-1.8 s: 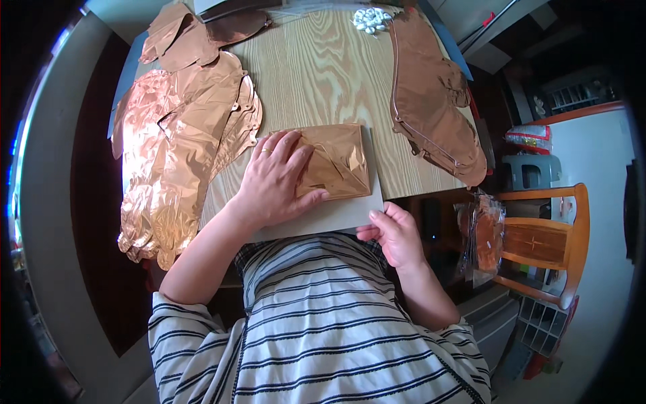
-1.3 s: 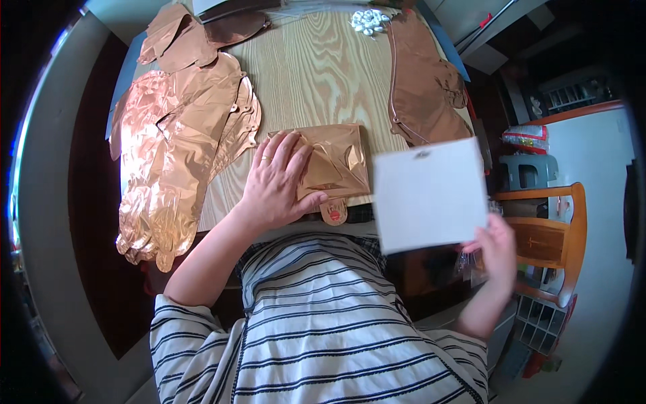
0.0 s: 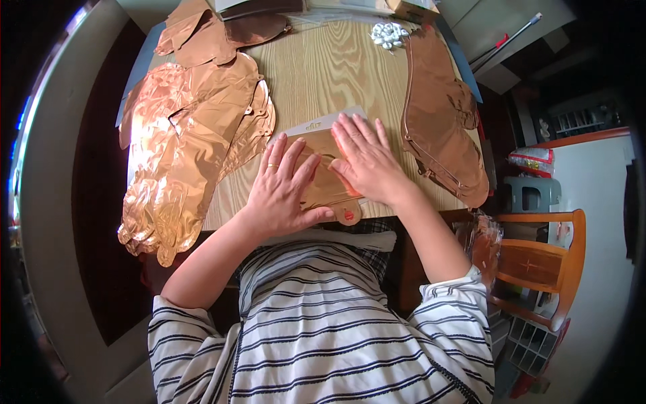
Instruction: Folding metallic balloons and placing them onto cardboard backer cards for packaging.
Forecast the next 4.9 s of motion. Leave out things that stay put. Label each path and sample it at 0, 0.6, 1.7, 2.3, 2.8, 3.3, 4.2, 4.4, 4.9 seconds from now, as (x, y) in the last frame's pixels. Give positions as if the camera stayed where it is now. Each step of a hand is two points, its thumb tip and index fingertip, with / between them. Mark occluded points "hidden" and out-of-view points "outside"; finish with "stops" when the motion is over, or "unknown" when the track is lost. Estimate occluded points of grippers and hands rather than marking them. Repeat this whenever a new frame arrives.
folded copper foil balloon: (323, 172) (337, 176) (342, 174) (338, 176) (335, 174) (338, 181) (335, 191) (333, 188) (324, 180)
white cardboard backer card: (323, 165) (344, 170) stops
left hand: (332, 213)/(315, 154) (319, 213)/(312, 148) (311, 140)/(313, 131) (305, 135)/(311, 125) (295, 137)/(301, 125) (294, 140)/(300, 130) (342, 152)/(334, 151) (339, 145)/(331, 146) (325, 141)/(326, 137)
right hand: (332, 162)/(336, 123) (350, 170)/(358, 129) (357, 151)/(358, 125) (352, 142)/(353, 144) (381, 149)/(381, 145) (393, 223)/(378, 229) (376, 203)/(365, 200) (375, 200)/(363, 196) (364, 198)/(354, 192)

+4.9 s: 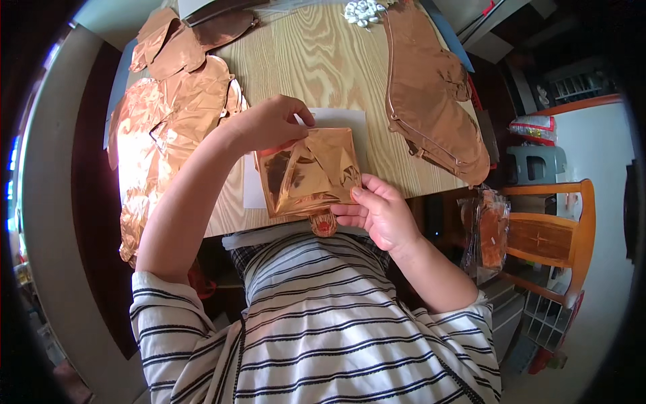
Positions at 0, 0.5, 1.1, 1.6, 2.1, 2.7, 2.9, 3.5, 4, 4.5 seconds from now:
folded copper foil balloon: (308, 173) (305, 158) (305, 155) (310, 155) (308, 156) (303, 158) (299, 158) (302, 159) (305, 159) (311, 152)
left hand: (306, 131)/(308, 127) (308, 115)/(315, 110) (307, 109)/(314, 101) (305, 110)/(314, 97) (304, 111)/(315, 92) (296, 114)/(310, 94) (292, 116)/(306, 96) (296, 116)/(309, 94) (289, 118)/(295, 101) (268, 117)/(276, 105)
right hand: (354, 187)/(343, 181) (372, 169)/(374, 156) (309, 154)/(325, 109) (322, 112)/(322, 107) (313, 118)/(310, 119) (327, 118)/(326, 120) (342, 117)/(342, 124) (312, 119)/(314, 120) (305, 119)/(304, 121) (308, 113)/(311, 117)

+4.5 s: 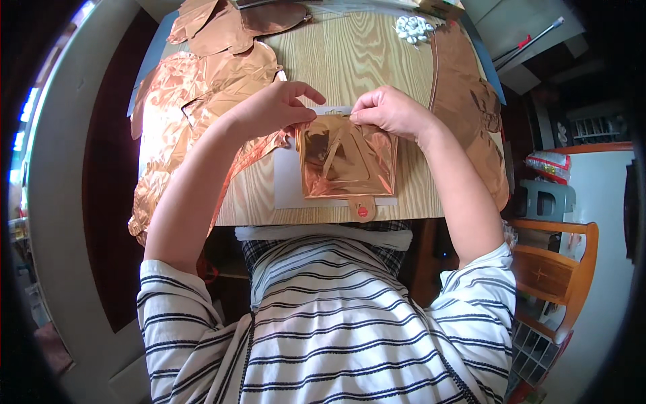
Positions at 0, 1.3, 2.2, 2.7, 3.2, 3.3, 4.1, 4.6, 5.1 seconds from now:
folded copper foil balloon: (348, 158) (330, 164) (355, 154) (357, 155) (360, 158) (360, 159) (357, 160) (338, 160) (341, 165)
left hand: (312, 115)/(320, 105) (328, 125)/(320, 130) (338, 102)/(340, 107) (318, 111)/(329, 108) (321, 113)/(326, 115) (320, 112)/(323, 117) (319, 115)/(319, 125) (301, 117)/(290, 122) (320, 151)/(311, 132)
right hand: (352, 119)/(353, 124) (362, 122)/(364, 129) (360, 120)/(361, 123) (363, 121)/(363, 125) (358, 118)/(363, 129) (359, 118)/(362, 130) (354, 121)/(358, 130) (347, 118)/(351, 120) (337, 125)/(341, 119)

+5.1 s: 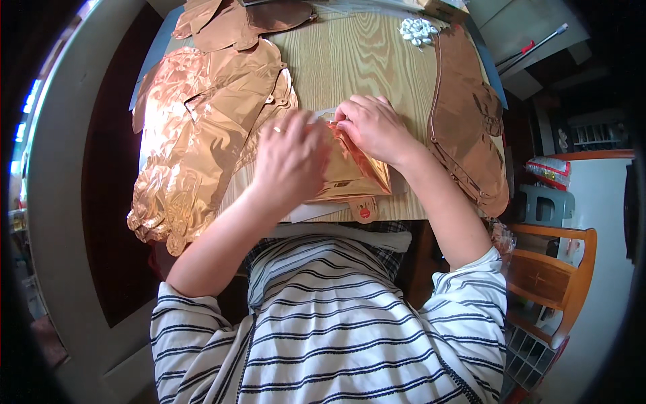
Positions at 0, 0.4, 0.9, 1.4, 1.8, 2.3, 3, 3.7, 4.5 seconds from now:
left hand: (322, 150)/(313, 131) (347, 183)/(324, 130) (349, 192)/(323, 134) (350, 193)/(320, 131) (348, 192)/(320, 131) stops
right hand: (339, 125)/(343, 119) (337, 137)/(341, 113) (340, 164)/(340, 122) (384, 115)/(378, 109) (381, 119)/(373, 114) (379, 119)/(375, 116) (372, 118)/(372, 123) (376, 122)/(379, 124) (378, 116)/(380, 116)

